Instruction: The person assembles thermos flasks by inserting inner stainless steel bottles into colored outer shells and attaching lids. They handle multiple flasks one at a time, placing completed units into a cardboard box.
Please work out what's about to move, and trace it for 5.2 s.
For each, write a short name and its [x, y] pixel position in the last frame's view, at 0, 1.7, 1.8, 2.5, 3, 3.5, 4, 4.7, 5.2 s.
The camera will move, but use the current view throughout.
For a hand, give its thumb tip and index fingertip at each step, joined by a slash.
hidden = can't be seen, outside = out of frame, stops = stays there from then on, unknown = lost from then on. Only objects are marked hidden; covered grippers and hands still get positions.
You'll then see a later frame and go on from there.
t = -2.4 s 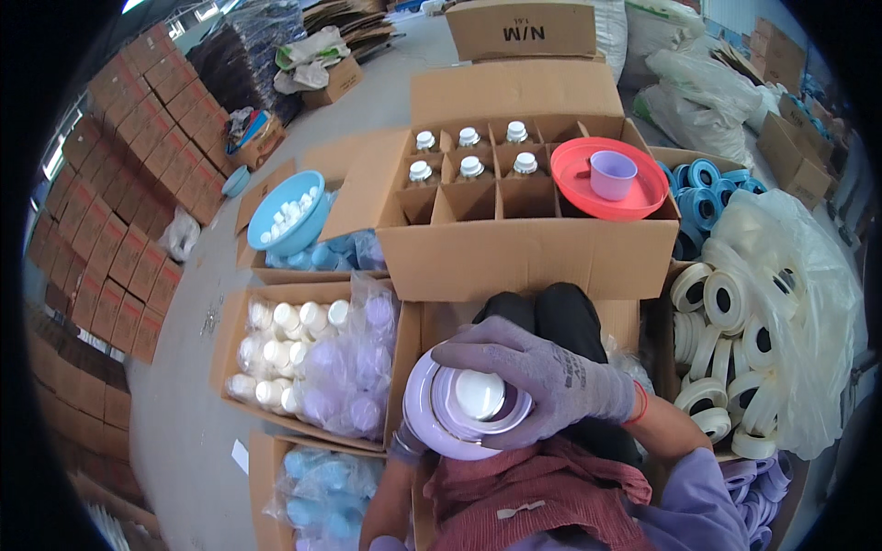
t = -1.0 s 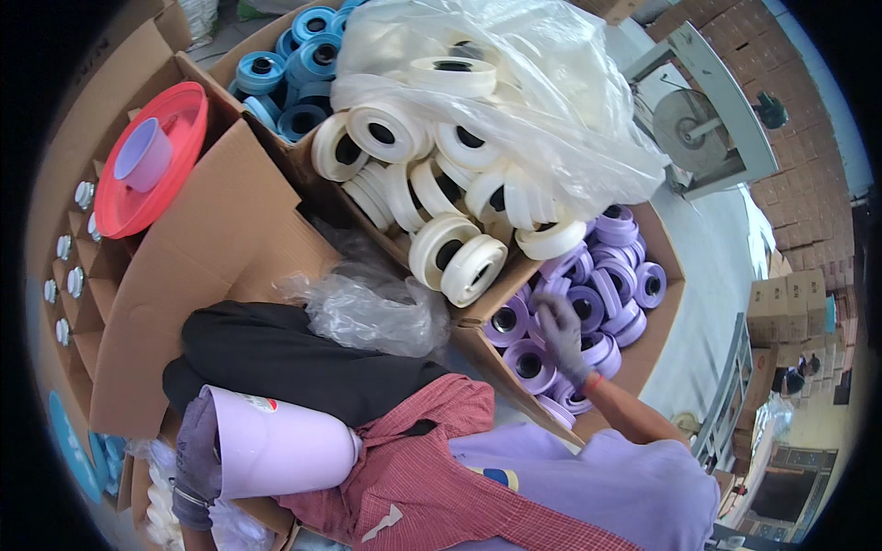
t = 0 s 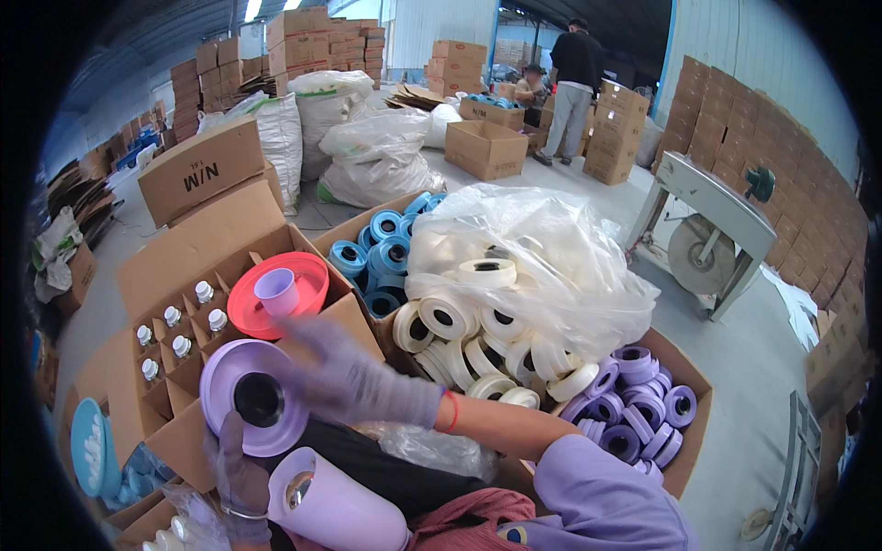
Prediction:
purple thermos flask: [338, 510] [336, 505] [337, 506] [341, 514] [412, 503] [366, 493] [347, 478] [320, 468] [146, 386]
purple base ring: [255, 398] [284, 476] [286, 480] [287, 487] [425, 452] [401, 436] [409, 428] [367, 418] [95, 347]
left hand: [236, 421]/[238, 397] [283, 506]/[267, 466] [287, 510]/[270, 468] [276, 483]/[271, 469] [369, 545]/[352, 520] [312, 504]/[316, 486] [328, 511]/[325, 490] [287, 493]/[284, 476] [215, 433]/[158, 421]
right hand: [297, 393]/[271, 352] [284, 433]/[275, 429] [286, 441]/[277, 436] [302, 481]/[285, 466] [391, 453]/[384, 431] [390, 424]/[365, 405] [369, 388]/[355, 407] [340, 389]/[322, 393] [265, 310]/[258, 266]

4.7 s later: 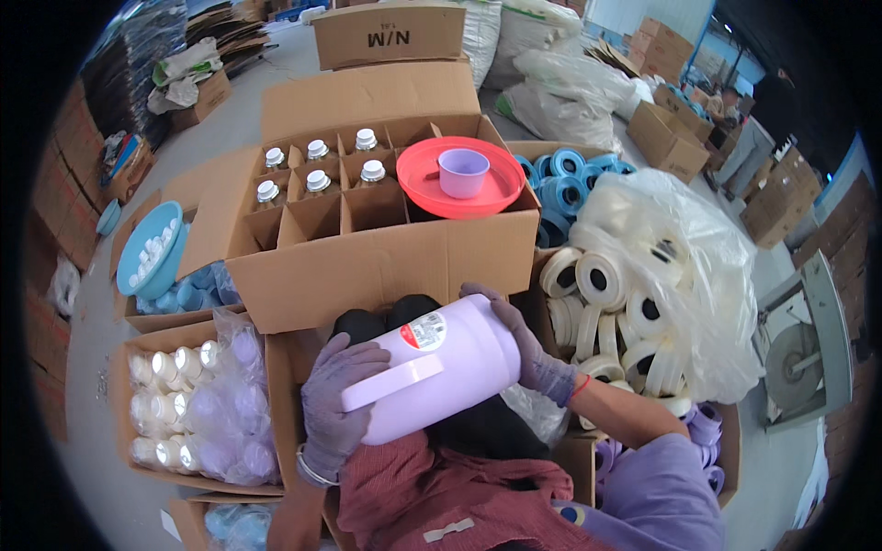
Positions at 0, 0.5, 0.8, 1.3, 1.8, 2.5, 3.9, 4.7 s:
purple thermos flask: [434, 369] [272, 201] [330, 195] [311, 236] [293, 294] [339, 391] [423, 426] [382, 418]
purple base ring: [500, 337] [212, 140] [256, 148] [247, 156] [258, 186] [373, 350] hidden hidden
purple cup lid: [463, 172] [454, 154] [451, 261] [410, 333] [364, 413] hidden [403, 315] [385, 330]
red pronged tool: hidden hidden [454, 163] [454, 163] [454, 163] [438, 139] [469, 185] hidden
left hand: [377, 381]/[386, 362] [328, 283]/[257, 245] [330, 268]/[349, 232] [348, 319]/[324, 287] [265, 363]/[277, 337] [277, 373]/[298, 371] [441, 383]/[443, 366] [248, 382]/[245, 372]
right hand: [494, 296]/[462, 289] [440, 179]/[453, 133] [431, 283]/[451, 224] [450, 298]/[410, 286] [406, 394]/[391, 372] [433, 166]/[438, 157] [486, 184]/[482, 175] [335, 303]/[322, 298]

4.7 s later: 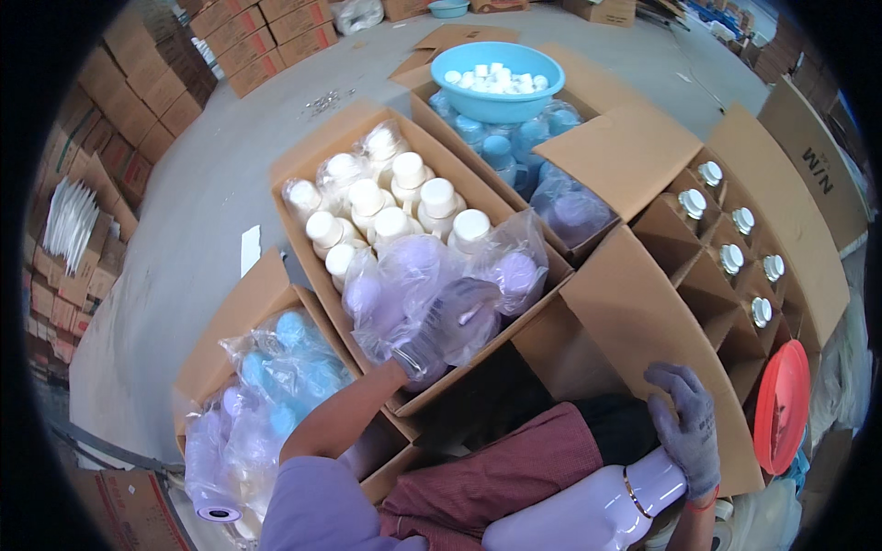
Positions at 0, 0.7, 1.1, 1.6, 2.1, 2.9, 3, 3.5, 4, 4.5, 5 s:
purple thermos flask: [572, 521] hidden hidden [582, 530] [582, 530] [564, 527] [558, 515] [529, 483] [410, 256] [529, 138] [525, 189]
purple cup lid: [659, 478] hidden hidden [661, 488] [661, 488] [651, 499] [633, 479] [460, 376] [307, 256] [534, 88] hidden
clear plastic bag: [340, 172] [342, 172] [371, 152] [785, 296] [797, 305] [643, 485] [608, 491] [524, 467] [428, 258] [529, 134] [525, 189]
cardboard box flap: [620, 157] [620, 157] [620, 157] [620, 157] [620, 157] [620, 157] [620, 157] [620, 157] [620, 157] [650, 191] [645, 179]
left hand: [489, 306]/[497, 296] [372, 190]/[367, 180] [412, 188]/[416, 171] [628, 341]/[674, 263] [728, 270]/[723, 284] [494, 548]/[510, 544] [475, 546]/[483, 537] [470, 469]/[489, 455] [364, 317]/[385, 306] [506, 142]/[504, 134] [534, 141]/[529, 139]
right hand: [658, 402]/[655, 381] [665, 412]/[661, 403] [661, 411]/[655, 401] [818, 294]/[806, 285] [721, 424]/[785, 373] [612, 523]/[626, 518] [577, 537]/[595, 529] outside [594, 254]/[599, 192] [582, 244]/[605, 249] [580, 247]/[597, 241]

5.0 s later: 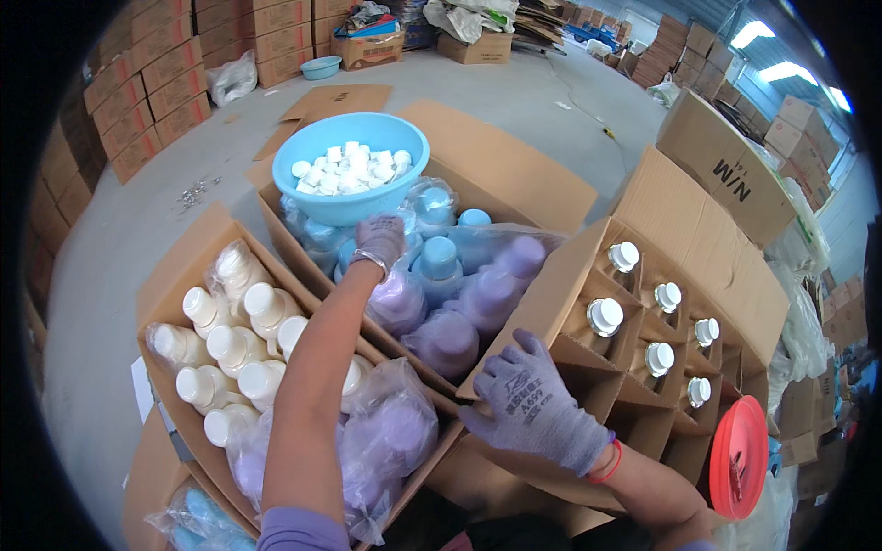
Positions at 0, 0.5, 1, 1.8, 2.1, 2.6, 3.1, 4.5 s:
blue cup lid: [438, 256] [438, 212] [435, 320] [457, 301] [750, 432] [726, 473] stops
blue thermos shell: [438, 284] [438, 284] [438, 268] [438, 118] [623, 519] outside outside outside
steel inner bottle with white stopper: [696, 393] [696, 393] [696, 393] [696, 393] [696, 393] [696, 393] [668, 374] outside
cardboard box flap: [544, 300] [559, 288] [538, 268] stops
left hand: [400, 238]/[394, 234] [451, 220]/[419, 186] [425, 233]/[442, 236] [280, 147]/[300, 139] outside outside [624, 510]/[632, 493] outside
right hand: [469, 411]/[490, 397] [453, 415]/[471, 397] [449, 374]/[451, 347] [472, 365]/[490, 350] [736, 476]/[754, 467] outside/[645, 548] [671, 367]/[673, 354] unknown

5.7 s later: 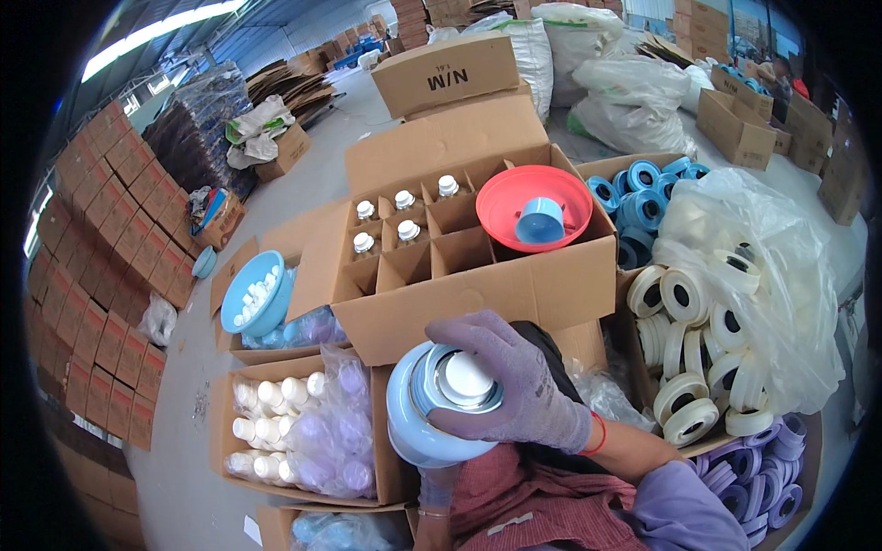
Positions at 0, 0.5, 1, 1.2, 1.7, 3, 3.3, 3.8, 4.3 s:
blue thermos shell: [438, 406] [452, 413] [507, 428] [490, 400] [510, 398] [494, 434] [499, 438] [497, 443] [548, 467]
steel inner bottle with white stopper: [467, 377] [547, 424] [526, 411] [516, 404] [494, 391] hidden hidden hidden hidden
blue base ring: hidden hidden hidden hidden [637, 160] [467, 373] [485, 388] [492, 394] [608, 431]
left hand: [462, 429]/[453, 415] [424, 400]/[423, 395] [498, 398]/[468, 399] [496, 395]/[469, 399] [499, 363]/[476, 343] [459, 402]/[459, 351] [472, 435]/[483, 378] [480, 387]/[484, 362] [501, 460]/[503, 441]
right hand: [438, 414]/[438, 332] [532, 457]/[528, 378] [630, 218]/[634, 209] [625, 242]/[631, 231] [656, 173]/[642, 173] [505, 315]/[495, 332] [509, 364]/[494, 360] [527, 428]/[501, 401] [608, 399]/[598, 376]

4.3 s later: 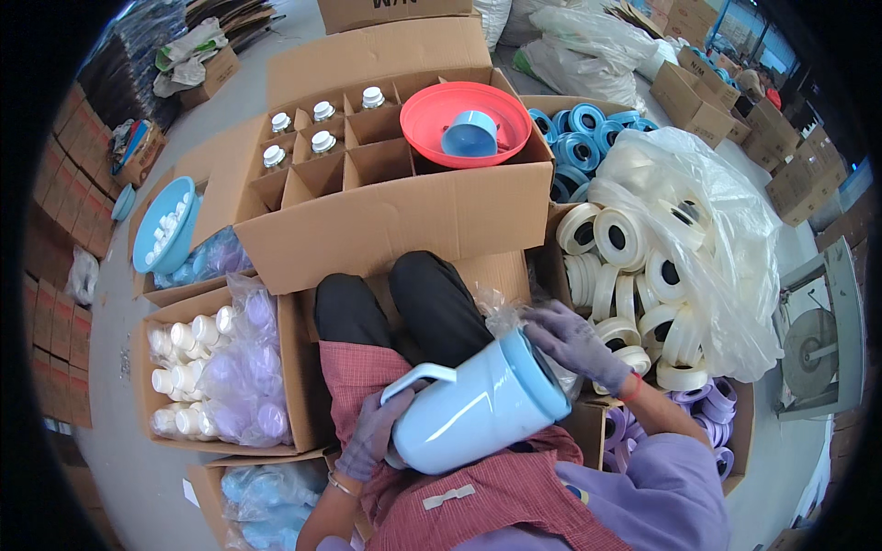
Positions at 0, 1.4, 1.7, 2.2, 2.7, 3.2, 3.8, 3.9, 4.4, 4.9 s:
blue cup lid: [470, 135] [470, 135] [470, 135] [470, 135] [470, 135] [430, 219] [413, 244] [413, 282] [393, 294] [393, 294]
blue thermos shell: [471, 409] [456, 333] [449, 326] [463, 343] [420, 371] [326, 244] [408, 370] [418, 386] stops
blue base ring: [536, 373] [528, 312] [515, 297] [525, 303] [408, 312] [257, 263] [405, 480] hidden hidden hidden
crumpled clear plastic bag: [532, 344] [532, 344] [532, 344] [532, 344] [532, 344] [532, 344] [532, 344] [532, 344] [498, 251] [366, 147]
left hand: [419, 400]/[421, 379] [404, 345]/[415, 323] [374, 327]/[388, 316] [387, 352]/[390, 332] [377, 381]/[377, 359] [343, 300]/[349, 300] [353, 349]/[351, 334] [355, 382]/[366, 372] [326, 285]/[338, 256] [421, 248]/[376, 176]
right hand: [537, 338]/[526, 311] [518, 255]/[485, 266] [503, 254]/[479, 240] [516, 282]/[494, 250] [428, 204]/[423, 163] [433, 267]/[460, 177] [398, 239]/[377, 227] [386, 250]/[391, 243] [501, 195]/[498, 202] [422, 52]/[424, 47]

